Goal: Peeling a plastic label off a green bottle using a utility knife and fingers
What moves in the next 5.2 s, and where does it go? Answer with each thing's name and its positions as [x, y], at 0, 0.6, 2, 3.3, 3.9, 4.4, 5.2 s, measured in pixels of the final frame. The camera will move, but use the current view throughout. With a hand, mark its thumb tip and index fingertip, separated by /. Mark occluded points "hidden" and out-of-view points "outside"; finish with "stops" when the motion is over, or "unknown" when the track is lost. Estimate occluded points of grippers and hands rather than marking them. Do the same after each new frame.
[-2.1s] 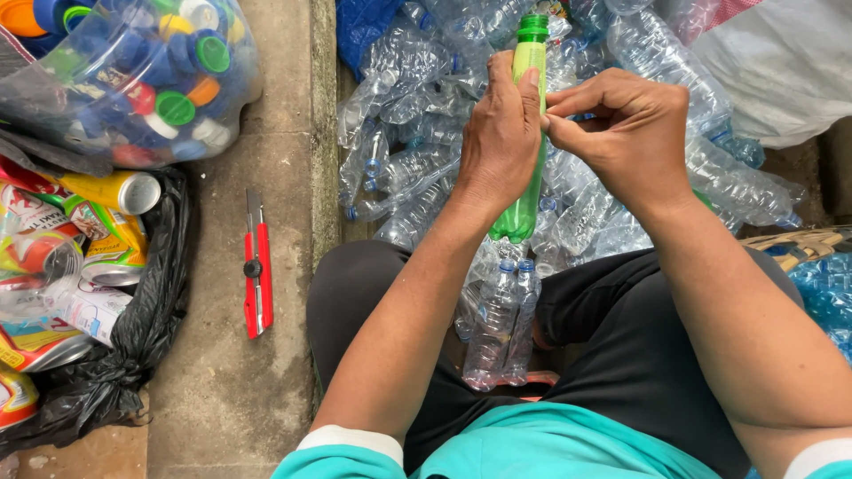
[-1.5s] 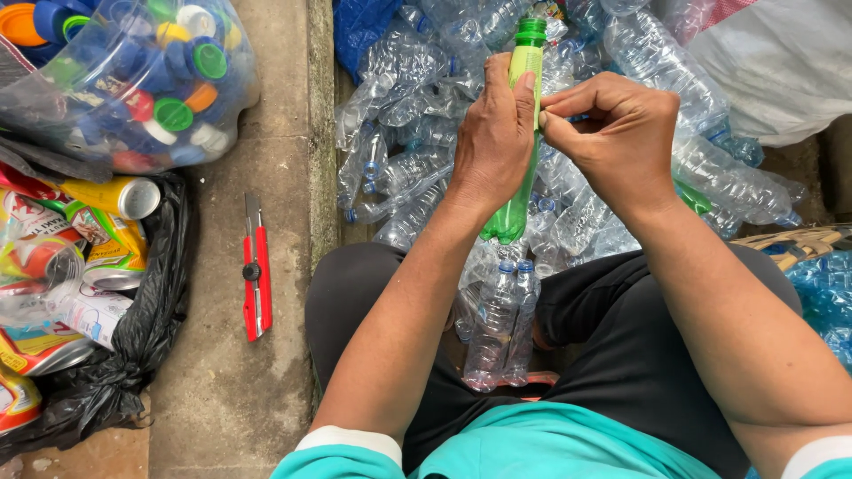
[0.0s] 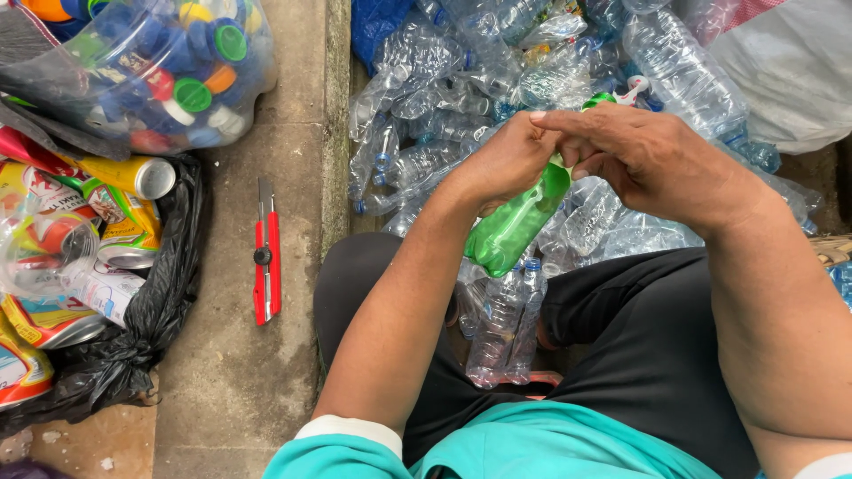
green plastic bottle with light green label: [532, 202] [530, 201] [548, 136] [577, 101] [562, 120] [559, 125] [541, 171]
left hand: [560, 137]/[569, 167] [572, 125]/[556, 174] [552, 66]/[565, 74] [563, 85]/[555, 60] [573, 98]/[561, 60] [581, 101]/[565, 79] [562, 97]/[585, 108]
right hand: [610, 161]/[544, 117] [602, 167]/[555, 112] [575, 124]/[603, 48] [563, 97]/[584, 80] [596, 111]/[587, 93] [596, 114]/[587, 103] [588, 149]/[603, 103]

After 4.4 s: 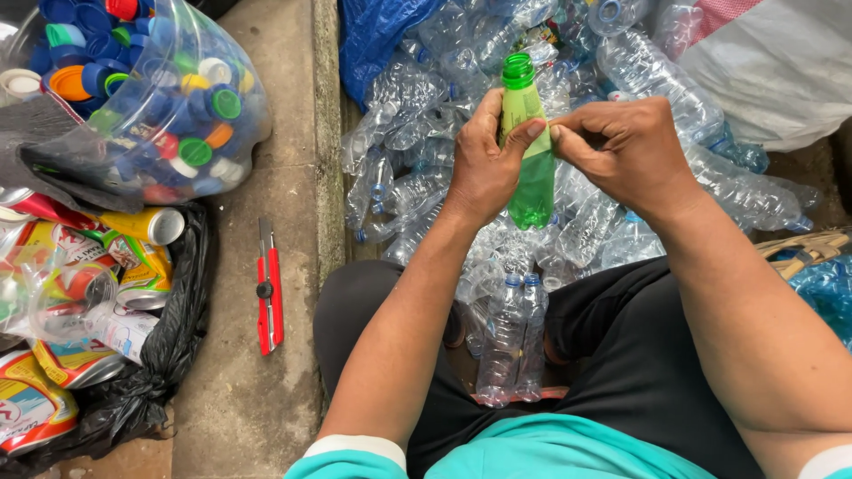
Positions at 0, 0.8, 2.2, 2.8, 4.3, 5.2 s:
green plastic bottle with light green label: [528, 146] [518, 189] [506, 207] [526, 111] [475, 130] [503, 137]
red utility knife: [269, 289] [269, 289] [269, 289] [269, 289] [248, 256] [570, 124]
left hand: [545, 124]/[530, 105] [527, 121]/[553, 129] [532, 138]/[539, 172] [481, 48]/[506, 42] [455, 128]/[480, 131] [467, 139]/[502, 130]
right hand: [560, 134]/[550, 125] [555, 166]/[560, 126] [553, 187]/[528, 107] [545, 148]/[565, 45] [269, 274]/[254, 248] [579, 158]/[588, 79]

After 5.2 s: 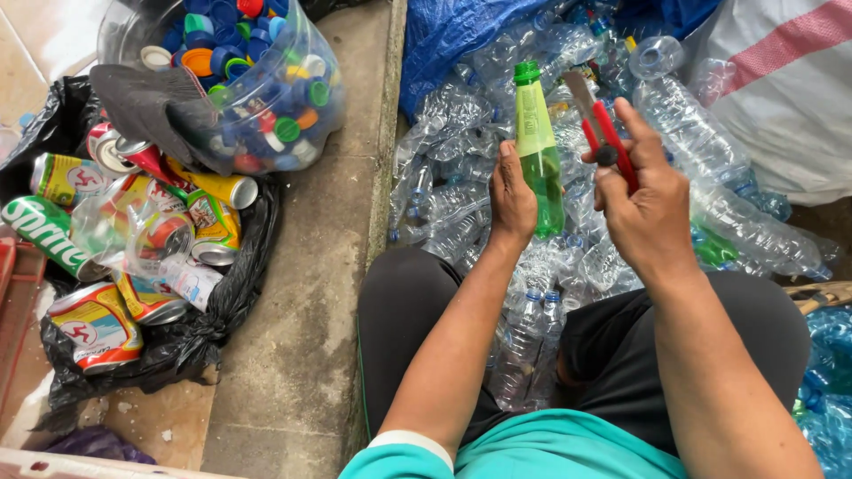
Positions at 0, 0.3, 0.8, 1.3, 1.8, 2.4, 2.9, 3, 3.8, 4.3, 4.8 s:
red utility knife: [602, 137] [591, 138] [594, 142] [602, 149] [597, 161] [595, 182] [596, 186] [595, 188] [595, 188] [608, 141] [602, 135]
left hand: [505, 148]/[536, 144] [511, 153]/[527, 153] [520, 153]/[530, 156] [523, 156]/[533, 159] [517, 152]/[530, 157] [510, 150]/[525, 156] [510, 150]/[522, 157] [510, 151]/[523, 157] [506, 145]/[520, 151] [515, 147]/[526, 149] [519, 147]/[530, 151]
right hand: [607, 172]/[621, 101] [593, 173]/[592, 112] [602, 175]/[593, 113] [608, 186]/[598, 122] [606, 200]/[593, 137] [610, 221]/[591, 159] [612, 224]/[589, 164] [613, 225]/[591, 165] [610, 227]/[591, 166] [607, 177]/[609, 114] [600, 174]/[604, 112]

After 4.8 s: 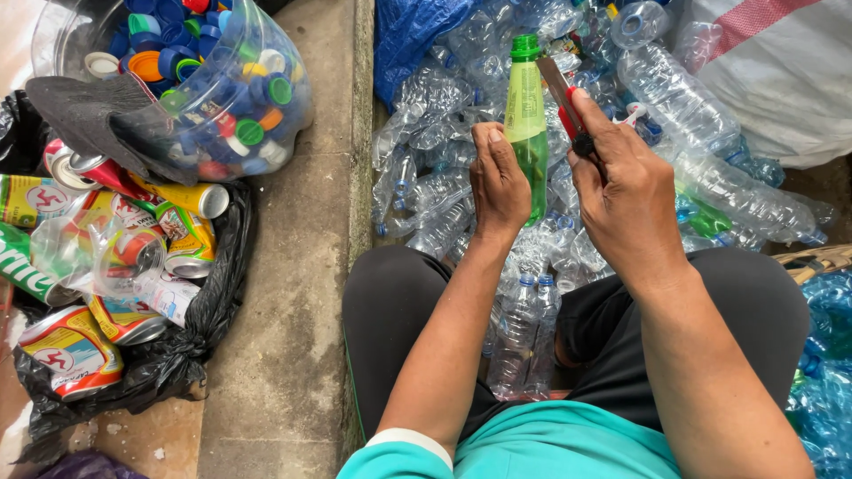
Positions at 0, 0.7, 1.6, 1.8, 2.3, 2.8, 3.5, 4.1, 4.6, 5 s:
red utility knife: [574, 121] [569, 124] [582, 163] [580, 170] [580, 175] [579, 176] [576, 177] [396, 218] [268, 303] [282, 237]
left hand: [494, 135]/[507, 137] [492, 135]/[507, 138] [493, 140]/[508, 142] [492, 137]/[505, 141] [490, 136]/[503, 140] [487, 136]/[500, 138] [485, 135]/[498, 139] [472, 137]/[514, 134] [491, 121]/[525, 137] [502, 124]/[523, 143]
right hand: [579, 159]/[577, 93] [575, 161]/[574, 96] [601, 202]/[578, 136] [600, 209]/[577, 143] [603, 218]/[577, 151] [604, 216]/[576, 153] [603, 215]/[575, 153] [453, 274]/[399, 215] [294, 299]/[262, 279] [320, 272]/[289, 231]

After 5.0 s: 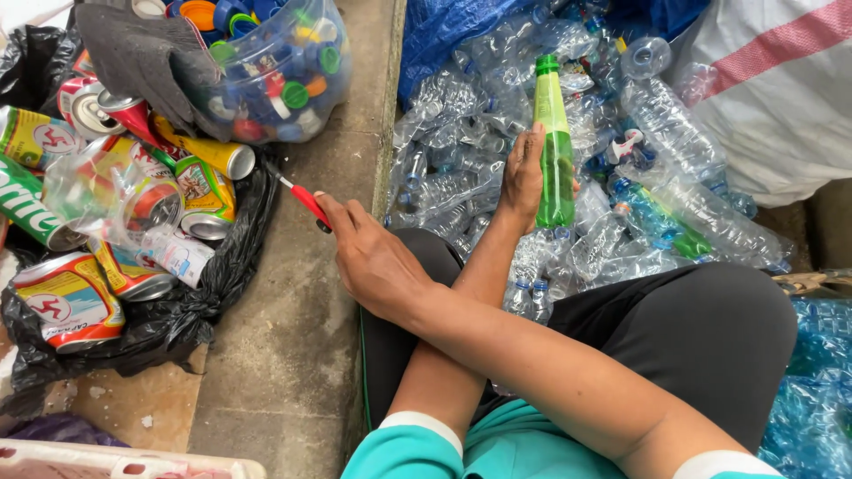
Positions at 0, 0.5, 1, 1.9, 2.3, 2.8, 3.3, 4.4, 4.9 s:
green plastic bottle with light green label: [552, 142] [569, 132] [578, 151] [576, 158] [576, 157] [574, 154] [577, 155] stops
red utility knife: [310, 204] [307, 227] stops
left hand: [537, 124]/[551, 146] [530, 161]/[556, 128] [566, 135]/[570, 159] [578, 141]/[569, 156] [573, 141]/[570, 156] [570, 139]/[568, 159] [575, 140]/[571, 158] stops
right hand: [345, 244]/[320, 197] [437, 179]/[434, 151] [604, 146]/[605, 123] [594, 144]/[592, 147] [595, 139]/[590, 143] [599, 141]/[592, 144] [597, 138]/[593, 143] [597, 145]/[601, 149] [604, 146]/[603, 145]

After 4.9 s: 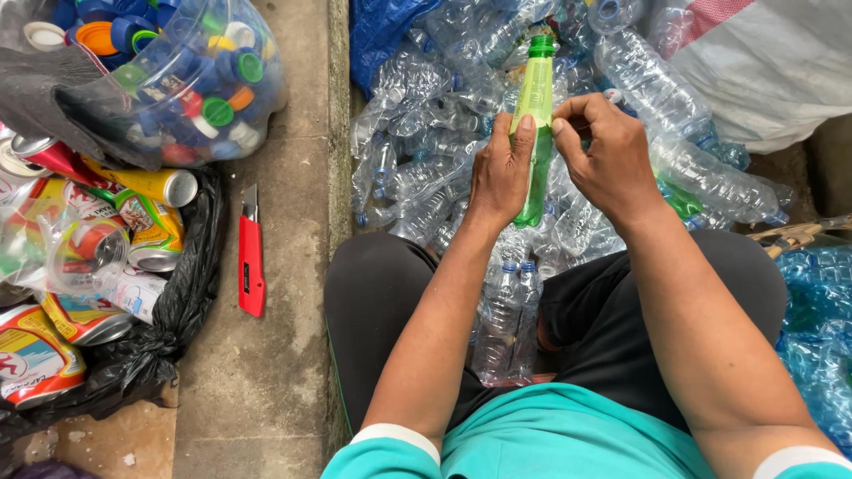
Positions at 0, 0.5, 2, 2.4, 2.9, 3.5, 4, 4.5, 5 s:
green plastic bottle with light green label: [535, 132] [534, 133] [537, 128] [540, 130] [540, 129] [544, 128] [542, 127] [539, 126] [521, 159]
left hand: [530, 121]/[530, 135] [537, 122]/[529, 134] [530, 118]/[532, 132] [529, 120]/[537, 137] [527, 120]/[537, 136] [531, 124]/[539, 129] [527, 129]/[540, 124] [528, 133]/[544, 125] [497, 112]/[516, 115]
right hand: [559, 123]/[558, 123] [560, 123]/[556, 129] [555, 115]/[557, 122] [563, 110]/[565, 118] [562, 107]/[559, 111] [565, 97]/[564, 112] [566, 100]/[565, 112] [543, 111]/[553, 106] [531, 126]/[535, 137]

